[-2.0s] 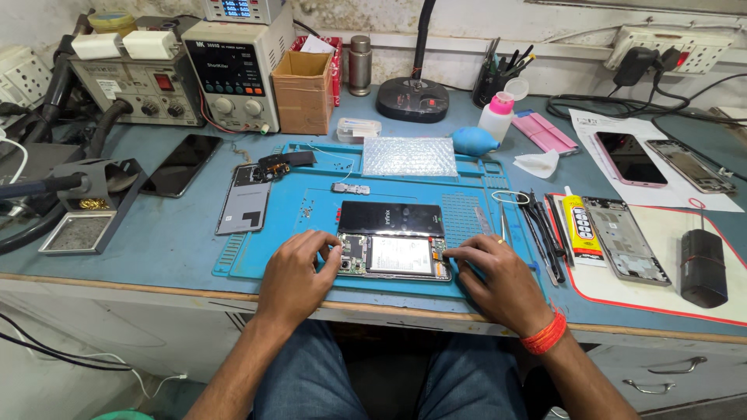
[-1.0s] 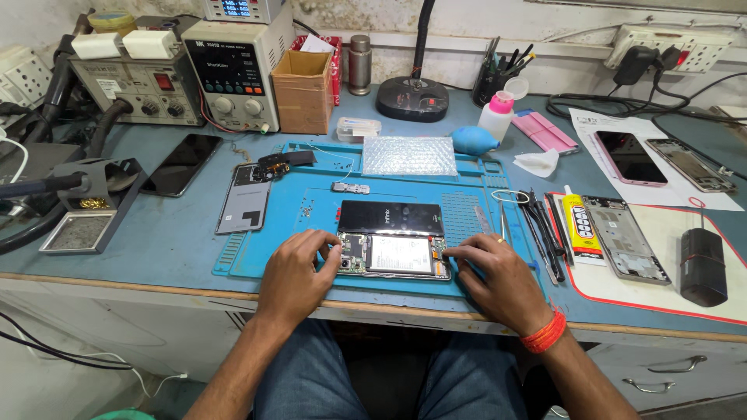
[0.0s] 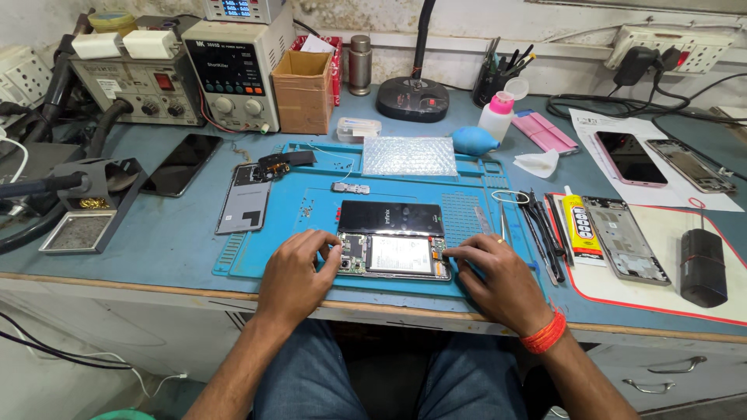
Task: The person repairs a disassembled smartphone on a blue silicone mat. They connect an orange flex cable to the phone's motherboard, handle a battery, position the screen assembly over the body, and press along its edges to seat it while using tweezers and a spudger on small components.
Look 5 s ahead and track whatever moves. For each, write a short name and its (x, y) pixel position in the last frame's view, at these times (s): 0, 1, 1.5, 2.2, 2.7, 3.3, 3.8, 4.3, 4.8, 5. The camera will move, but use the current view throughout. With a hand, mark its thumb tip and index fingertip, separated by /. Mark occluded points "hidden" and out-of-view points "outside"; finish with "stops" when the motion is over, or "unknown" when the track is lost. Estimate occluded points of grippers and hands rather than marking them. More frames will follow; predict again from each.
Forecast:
left hand: (338, 248)/(335, 249) (338, 248)/(335, 249) (339, 248)/(335, 250) (338, 248)/(335, 250) (339, 248)/(334, 250) (338, 248)/(335, 251) (339, 247)/(335, 248) (339, 247)/(336, 249) (336, 245)/(333, 242) (333, 243)/(330, 234)

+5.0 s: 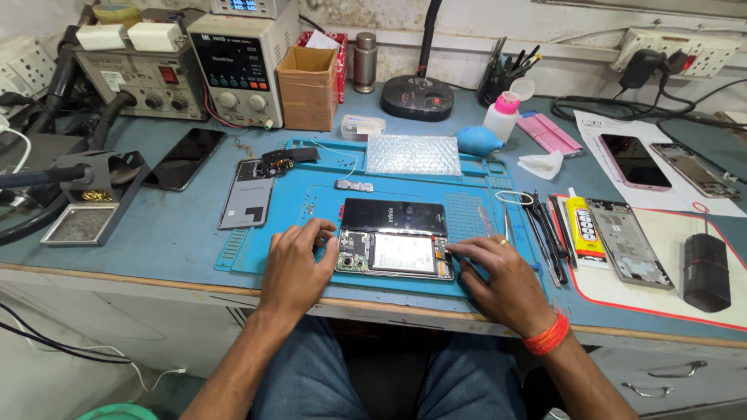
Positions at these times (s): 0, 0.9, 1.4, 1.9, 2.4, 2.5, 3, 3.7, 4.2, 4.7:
left hand: (335, 241)/(332, 231) (340, 234)/(329, 210) (345, 235)/(336, 213) (344, 244)/(343, 226) (351, 249)/(353, 233) (350, 250)/(353, 232) (354, 256)/(358, 239) (353, 257)/(358, 251) stops
right hand: (463, 268)/(451, 249) (458, 261)/(452, 222) (456, 261)/(458, 223) (454, 256)/(448, 233) (396, 264)/(372, 244) (395, 265)/(373, 247) (402, 264)/(371, 252) (388, 271)/(371, 268) (401, 278)/(380, 264) (467, 263)/(453, 250)

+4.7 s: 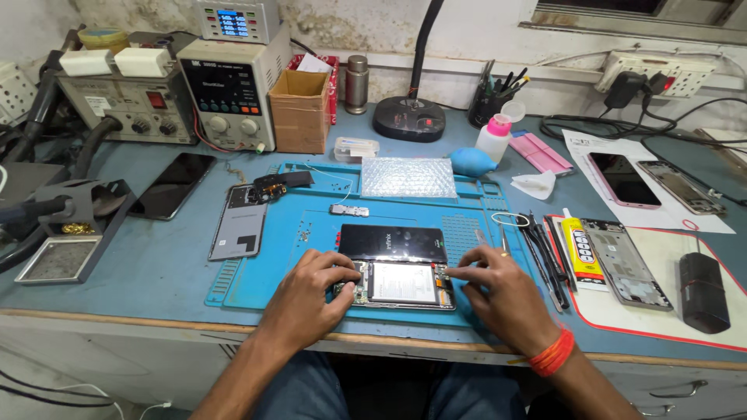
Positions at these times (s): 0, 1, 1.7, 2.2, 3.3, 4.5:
left hand: (351, 286)/(355, 282) (351, 284)/(355, 280) (350, 284)/(354, 281) (350, 284)/(354, 281) (296, 257)/(305, 243) (275, 208)/(273, 147)
right hand: (466, 285)/(451, 272) (460, 284)/(444, 286) (467, 297)/(443, 290) (458, 281)/(437, 273) (478, 283)/(461, 268) (464, 293)/(452, 276)

